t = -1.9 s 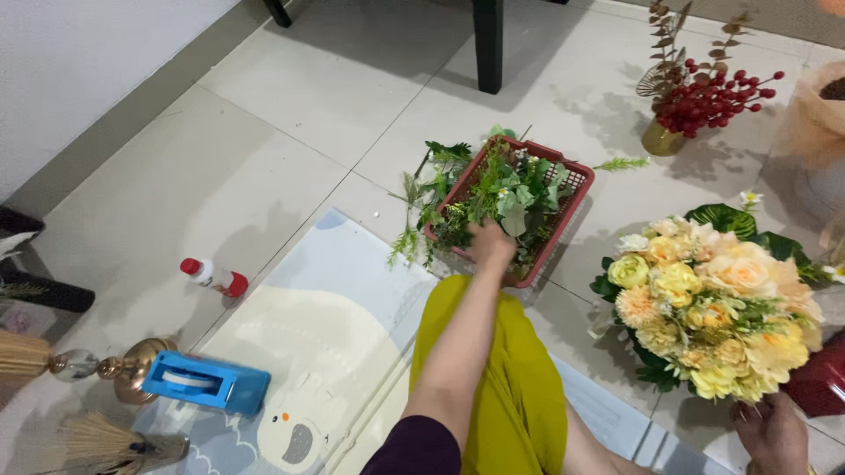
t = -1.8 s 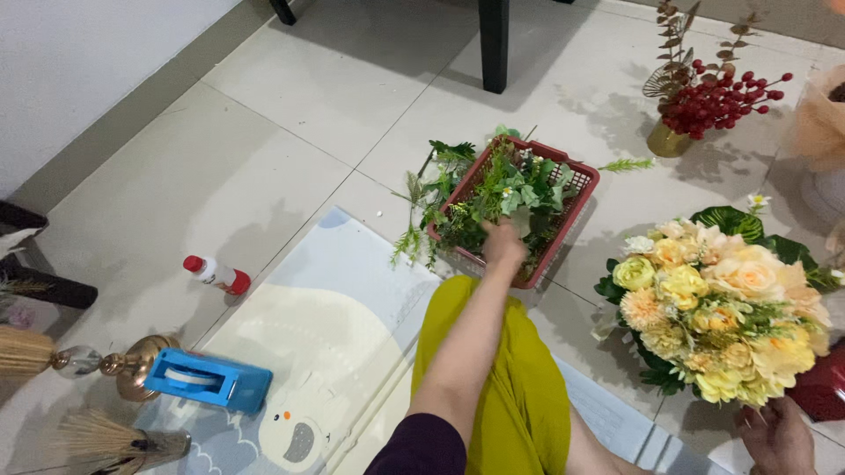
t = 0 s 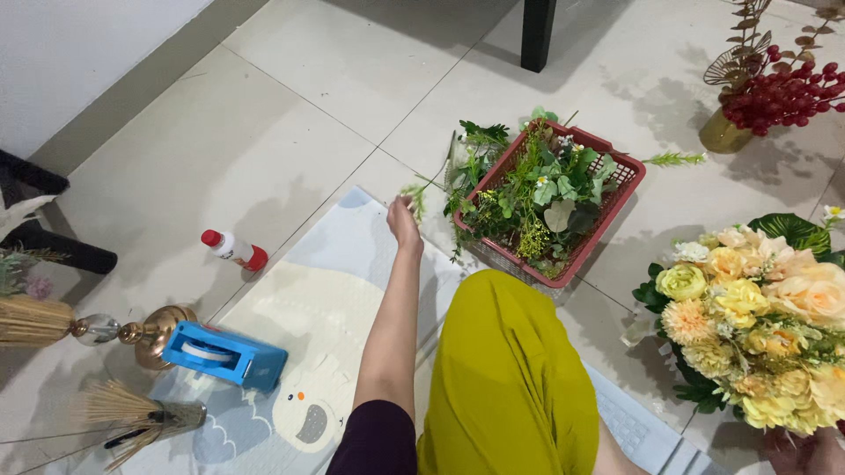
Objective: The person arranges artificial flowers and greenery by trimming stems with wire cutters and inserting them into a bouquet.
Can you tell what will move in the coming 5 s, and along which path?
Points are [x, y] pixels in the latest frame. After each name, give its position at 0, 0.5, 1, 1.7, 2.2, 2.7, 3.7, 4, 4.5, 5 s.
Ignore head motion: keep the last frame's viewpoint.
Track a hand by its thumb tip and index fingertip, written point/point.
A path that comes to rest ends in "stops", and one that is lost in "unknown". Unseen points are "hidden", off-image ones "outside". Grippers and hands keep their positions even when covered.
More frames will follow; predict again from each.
green sprig with small white daisy: hidden hidden [429, 170] [836, 399] [840, 421] [795, 393] [641, 280] [640, 278] stops
left hand: [402, 198]/[407, 200] [465, 248]/[453, 250] [430, 190]/[429, 186] [821, 399]/[823, 394] [821, 435]/[834, 404] [776, 385]/[783, 377] [655, 243]/[656, 243] [649, 242]/[653, 242] [646, 242]/[648, 242] [643, 241]/[645, 241]

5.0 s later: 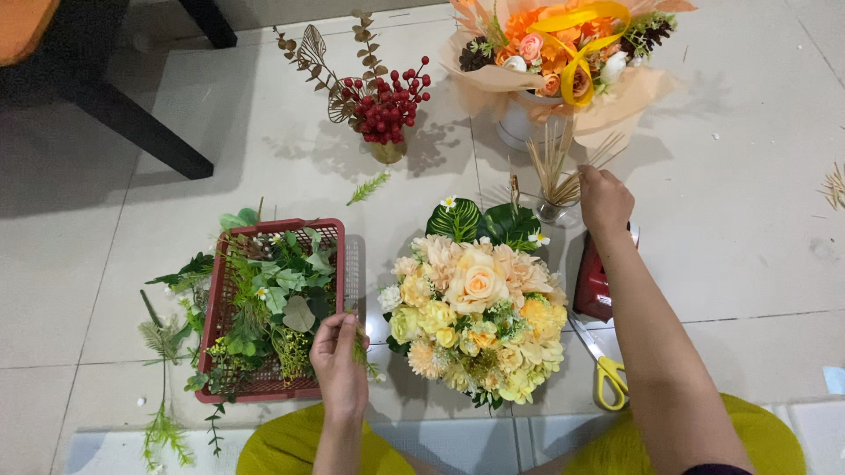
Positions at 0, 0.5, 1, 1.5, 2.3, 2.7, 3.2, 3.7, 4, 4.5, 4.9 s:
green sprig with small white daisy: [363, 356] [365, 355] [398, 380] [409, 406] [409, 407] [415, 411] [421, 409] [443, 416] outside [540, 468] [530, 458]
thin wooden skewer: [581, 172] [601, 170] [589, 297] [506, 360] [490, 380] [477, 404] [474, 402] [501, 409] [568, 435] [576, 417] [562, 406]
blue-handled wire cutters: [663, 354] [663, 354] [663, 354] [663, 354] [663, 354] [663, 354] [663, 354] [663, 354] [663, 354] [663, 354] [657, 330]
left hand: [350, 320]/[351, 319] [354, 319]/[355, 317] [428, 368]/[429, 353] [443, 393]/[444, 384] [441, 394]/[444, 388] [446, 401]/[449, 395] [449, 400]/[453, 396] [461, 407]/[465, 401] [539, 448]/[562, 452] [571, 426]/[580, 402] [565, 421]/[568, 393]
right hand: [585, 177]/[581, 170] [636, 157]/[640, 154] [639, 287]/[676, 263] [550, 345]/[586, 311] [517, 381]/[504, 376] [474, 404]/[465, 406] [474, 401]/[466, 406] [530, 395]/[522, 391] [599, 408]/[596, 394] [629, 360]/[655, 334] [637, 348]/[681, 339]

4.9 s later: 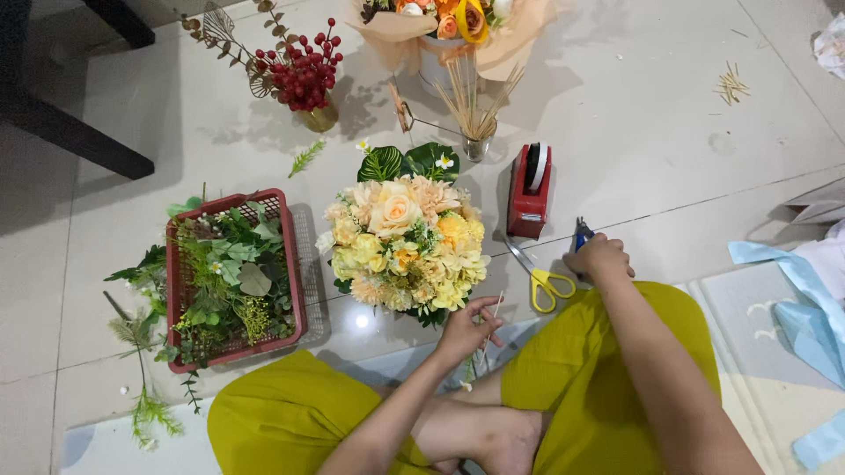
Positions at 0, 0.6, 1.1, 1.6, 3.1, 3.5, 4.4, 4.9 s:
green sprig with small white daisy: [474, 360] [481, 358] [490, 335] stops
thin wooden skewer: [496, 311] [495, 307] [500, 287] stops
blue-handled wire cutters: [584, 239] [504, 294] [510, 288] stops
left hand: [500, 323]/[501, 301] [500, 311]/[498, 293] [508, 280]/[501, 282] stops
right hand: [567, 257]/[605, 244] [500, 318]/[499, 291] [507, 303]/[506, 294] [509, 304]/[506, 294] [509, 305]/[508, 300] stops

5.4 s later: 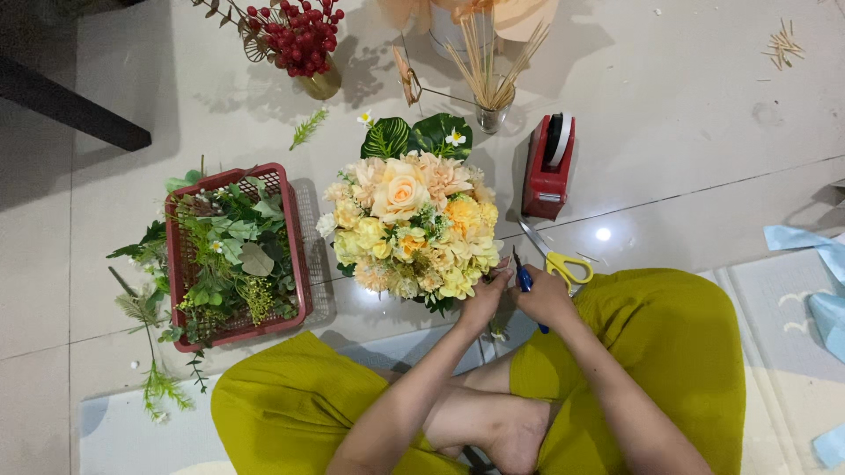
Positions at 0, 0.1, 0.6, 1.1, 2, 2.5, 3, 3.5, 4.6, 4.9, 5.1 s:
green sprig with small white daisy: [495, 326] [495, 326] [495, 326] [495, 327] [494, 327] [497, 326] [498, 327] [504, 333] [475, 343] [473, 353] [481, 347]
thin wooden skewer: [507, 270] [507, 271] [508, 270] [508, 270] [507, 272] [507, 272] [507, 272] [522, 284] [469, 292] stops
blue-handled wire cutters: [523, 276] [523, 276] [524, 275] [523, 275] [522, 277] [518, 276] [517, 277] [607, 214] [614, 237] stops
left hand: [514, 271]/[508, 265] [514, 270]/[508, 264] [513, 270]/[508, 261] [513, 270]/[507, 263] [511, 273]/[507, 266] [512, 273]/[509, 265] [512, 275]/[508, 267] [526, 287]/[524, 274] [472, 300]/[480, 256] [485, 311]/[485, 302] [486, 305]/[487, 288]
right hand: [514, 293]/[517, 290] [515, 294]/[518, 289] [516, 295]/[517, 289] [512, 293]/[517, 290] [516, 295]/[519, 294] [516, 293]/[519, 294] [510, 290]/[516, 295] [585, 225]/[631, 223] [550, 261]/[548, 255] [533, 265]/[527, 263] [531, 265]/[527, 263]

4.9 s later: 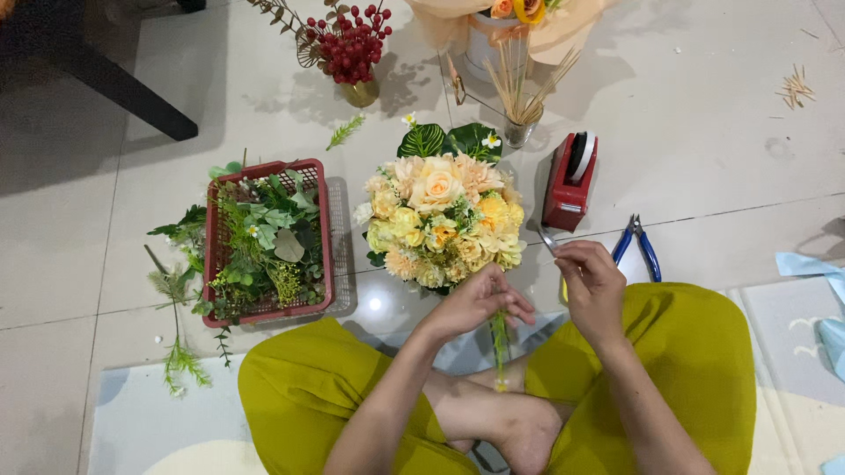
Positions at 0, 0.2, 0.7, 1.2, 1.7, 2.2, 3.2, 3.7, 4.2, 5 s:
green sprig with small white daisy: [499, 336] [506, 333] [490, 325] [491, 315] [490, 319] [486, 325] [478, 333] [562, 362] [609, 282] [632, 248]
thin wooden skewer: [496, 288] [499, 286] [517, 292] [532, 278] [531, 279] [529, 286] [525, 292] [517, 314] [550, 262] [527, 229]
left hand: [512, 298]/[513, 290] [513, 294]/[514, 278] [525, 292]/[522, 289] [522, 286]/[526, 287] [520, 287]/[524, 291] [519, 291]/[523, 296] [517, 302]/[520, 305] [502, 294]/[514, 318] [461, 271]/[471, 281] [476, 285]/[476, 248]
right hand: [561, 256]/[556, 254] [560, 256]/[556, 254] [559, 257]/[555, 256] [554, 265]/[546, 267] [554, 265]/[544, 269] [549, 271]/[541, 277] [544, 279]/[526, 289] [520, 310]/[509, 305] [556, 278]/[552, 267] [557, 226]/[554, 230]

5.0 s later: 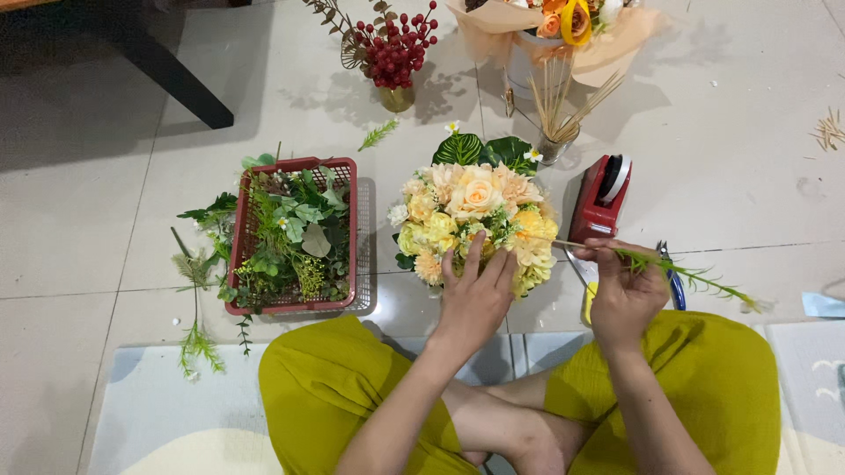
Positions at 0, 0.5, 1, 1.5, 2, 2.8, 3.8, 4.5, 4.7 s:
green sprig with small white daisy: [680, 273] [621, 245] [555, 246] [539, 236] [530, 233] [526, 234] [536, 236] [536, 228] hidden
thin wooden skewer: [570, 245] [546, 238] hidden hidden hidden hidden hidden hidden hidden
left hand: [508, 297]/[512, 260] [511, 295]/[511, 259] [509, 293]/[510, 258] [509, 292]/[509, 258] [509, 293]/[508, 262] [506, 292]/[506, 261] [498, 278]/[495, 265] [495, 275]/[490, 261] [494, 277]/[489, 261]
right hand: [603, 245]/[599, 249] [557, 236]/[551, 242] [522, 242]/[533, 235] [518, 241]/[527, 241] [514, 240]/[523, 228] [514, 253]/[530, 216] [526, 267]/[527, 263] [516, 263]/[514, 252] [534, 256]/[527, 242]

